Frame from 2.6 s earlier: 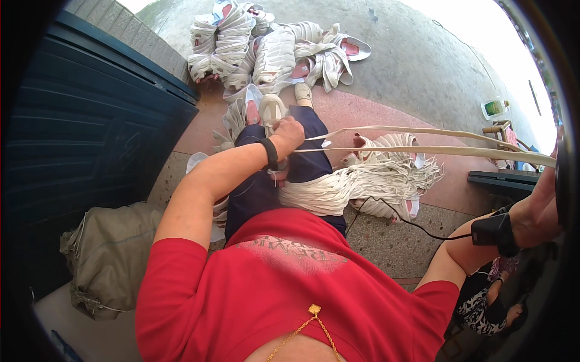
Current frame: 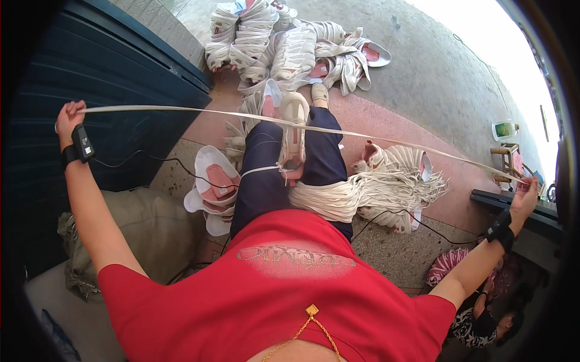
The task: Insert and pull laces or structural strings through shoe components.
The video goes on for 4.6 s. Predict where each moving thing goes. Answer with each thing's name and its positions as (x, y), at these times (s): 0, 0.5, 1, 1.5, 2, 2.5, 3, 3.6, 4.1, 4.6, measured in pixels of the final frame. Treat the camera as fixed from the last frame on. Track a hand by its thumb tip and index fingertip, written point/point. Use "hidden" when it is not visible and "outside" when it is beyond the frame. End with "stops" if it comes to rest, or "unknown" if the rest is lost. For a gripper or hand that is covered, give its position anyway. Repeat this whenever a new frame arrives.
cream flat shoelace: (295, 125) (294, 122) (292, 122) (297, 120) (297, 124) (313, 121) (306, 120) (350, 133) (291, 130) (287, 128)
left hand: (75, 96)/(73, 103) (255, 114)/(259, 122) (277, 127)/(275, 129) (285, 127)/(281, 129) (286, 137)/(284, 128) (299, 127)/(297, 121) (313, 111)/(309, 103) (293, 126)/(293, 123) (278, 138)/(275, 135) (273, 130)/(270, 131)

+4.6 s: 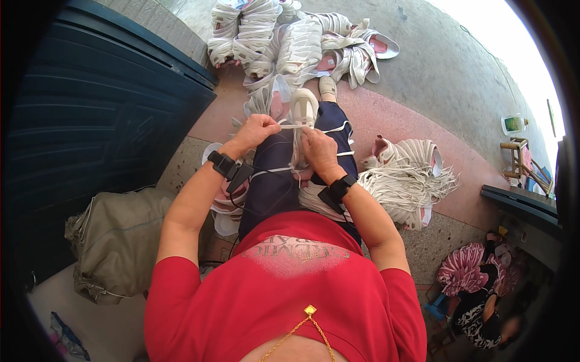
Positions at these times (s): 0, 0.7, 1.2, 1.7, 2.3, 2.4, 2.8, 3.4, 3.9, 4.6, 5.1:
cream flat shoelace: (294, 127) (287, 124) (342, 131) (342, 127) (307, 129) (303, 127) (301, 127) (304, 126) (304, 127) (334, 128) (315, 121)
left hand: (278, 130)/(276, 130) (276, 126)/(276, 125) (289, 119)/(289, 119) (280, 80)/(282, 90) (234, 100)/(239, 109) (272, 118)/(273, 127) (286, 134)/(286, 136) (291, 132)/(289, 134) (296, 141)/(291, 136) (316, 124)/(328, 110) (320, 114)/(319, 102)

